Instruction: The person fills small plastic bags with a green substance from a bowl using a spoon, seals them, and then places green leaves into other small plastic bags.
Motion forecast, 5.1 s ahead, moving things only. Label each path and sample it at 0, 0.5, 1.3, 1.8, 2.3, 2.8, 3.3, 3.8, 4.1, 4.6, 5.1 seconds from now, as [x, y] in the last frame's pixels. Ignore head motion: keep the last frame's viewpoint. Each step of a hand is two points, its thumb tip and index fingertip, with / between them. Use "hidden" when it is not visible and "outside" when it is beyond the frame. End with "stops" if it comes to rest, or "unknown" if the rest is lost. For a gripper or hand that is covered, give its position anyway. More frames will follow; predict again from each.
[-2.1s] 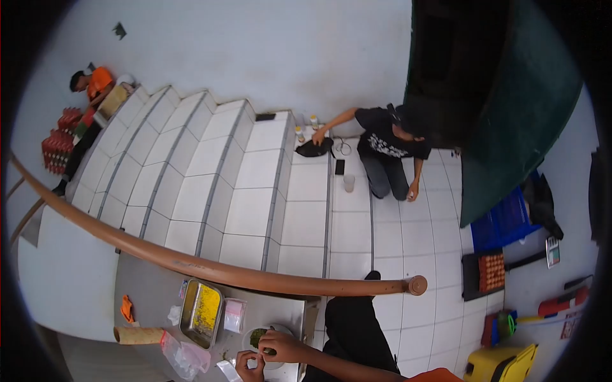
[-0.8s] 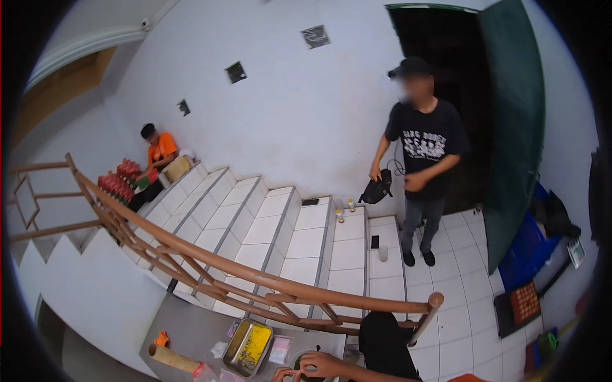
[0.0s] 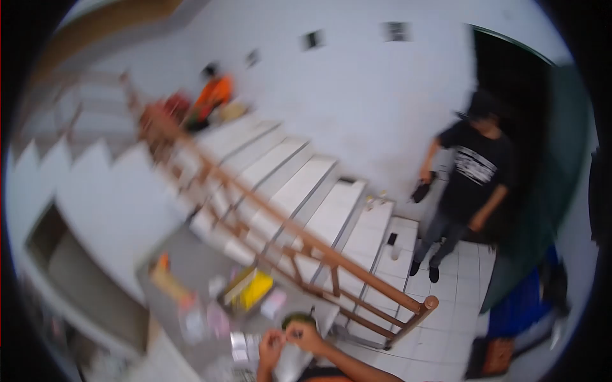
small clear plastic bag: [285, 337] [282, 378] hidden hidden hidden hidden hidden hidden hidden hidden hidden
small clear plastic bag: hidden hidden [260, 342] [253, 349] [248, 353] [265, 373] [244, 344] [251, 351] [256, 347] [254, 349] [269, 328]
left hand: [283, 339]/[280, 337] [273, 378]/[270, 379] outside [243, 369]/[231, 364] outside/[268, 380] [262, 378]/[263, 378] [247, 351]/[249, 353] [251, 354]/[253, 359] [258, 348]/[257, 354] [258, 352]/[267, 354] [273, 332]/[277, 334]
right hand: [287, 338]/[287, 335] [291, 376]/[290, 374] [263, 349]/[259, 336] [251, 342]/[253, 340] [244, 351]/[244, 347] [262, 369]/[260, 363] [248, 338]/[233, 329] [256, 346]/[253, 347] [262, 341]/[262, 344] [262, 345]/[264, 343] [274, 326]/[275, 322]

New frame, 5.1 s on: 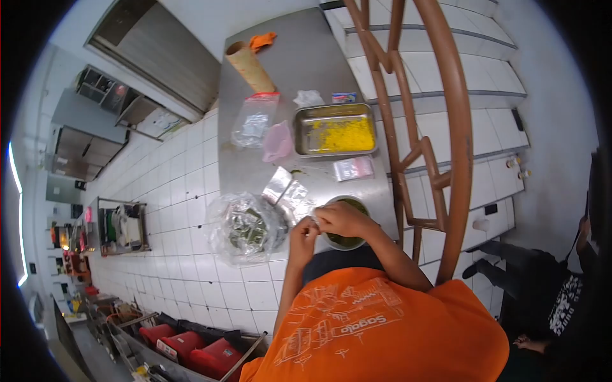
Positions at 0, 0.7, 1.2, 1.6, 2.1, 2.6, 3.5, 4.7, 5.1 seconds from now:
small clear plastic bag: [315, 220] [311, 247] [305, 257] [299, 269] [306, 269] [298, 233] [326, 257] [338, 225] [339, 225]
black spoon: [365, 222] [365, 222] [365, 222] [365, 222] [365, 222] [358, 222] [337, 237] [374, 231] [357, 243]
left hand: [315, 225]/[316, 230] [310, 249]/[313, 253] [301, 256]/[302, 256] [296, 265]/[296, 271] [300, 261]/[298, 259] [292, 228]/[292, 231] [325, 255]/[327, 256] [332, 229]/[336, 227] [335, 226]/[337, 223]
right hand: [320, 227]/[326, 221] [311, 252]/[320, 250] [308, 257]/[315, 259] [305, 269]/[299, 269] [316, 257]/[316, 258] [369, 230]/[375, 223] [336, 244]/[329, 231] [378, 243]/[374, 235] [354, 254]/[352, 243]

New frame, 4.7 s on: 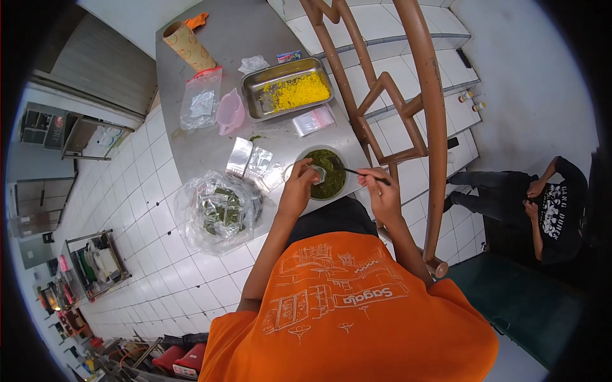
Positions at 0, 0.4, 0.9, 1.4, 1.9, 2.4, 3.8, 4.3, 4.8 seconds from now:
small clear plastic bag: [318, 175] [317, 175] [313, 173] [317, 178] [314, 174] [320, 173] [325, 181] [325, 190] [305, 202]
black spoon: [356, 172] [342, 188] [347, 173] hidden hidden hidden hidden [335, 166] [335, 166]
left hand: [312, 180]/[316, 177] [313, 177]/[315, 174] [307, 178]/[310, 176] [306, 185]/[315, 182] [321, 180]/[315, 161] [323, 175]/[321, 164] [323, 183]/[322, 179] [318, 196]/[314, 190] [298, 202]/[293, 199]
right hand: [367, 178]/[361, 171] [346, 197]/[340, 185] [360, 170]/[352, 170] [332, 183]/[326, 177] [328, 175]/[329, 172] [330, 175]/[331, 171] [330, 185]/[334, 180] [329, 191]/[332, 187] [312, 194]/[319, 188]

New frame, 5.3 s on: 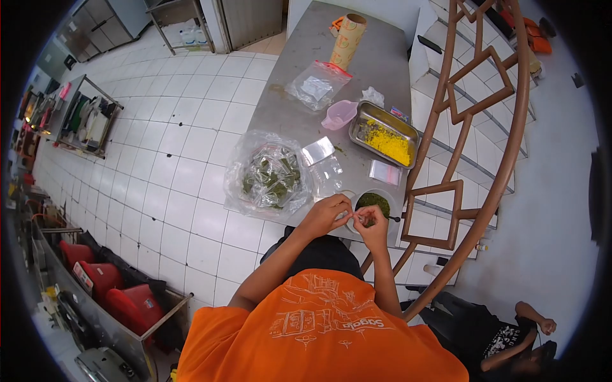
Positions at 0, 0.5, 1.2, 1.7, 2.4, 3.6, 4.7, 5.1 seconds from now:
small clear plastic bag: [353, 219] [306, 208] hidden hidden hidden hidden hidden hidden
small clear plastic bag: hidden hidden [332, 174] [310, 199] [307, 325] [323, 334] [326, 333] [328, 332]
left hand: [348, 218]/[348, 213] [298, 212]/[294, 209] [273, 241]/[274, 232] [270, 262]/[271, 250] [315, 331]/[315, 326] [328, 335]/[326, 337] [331, 336]/[330, 335] [325, 336]/[327, 332]
right hand: [355, 217]/[362, 214] [315, 208]/[329, 204] [333, 191]/[336, 178] [303, 193]/[301, 192] [309, 318]/[303, 316] [321, 332]/[319, 330] [330, 332]/[329, 329] [328, 331]/[326, 334]

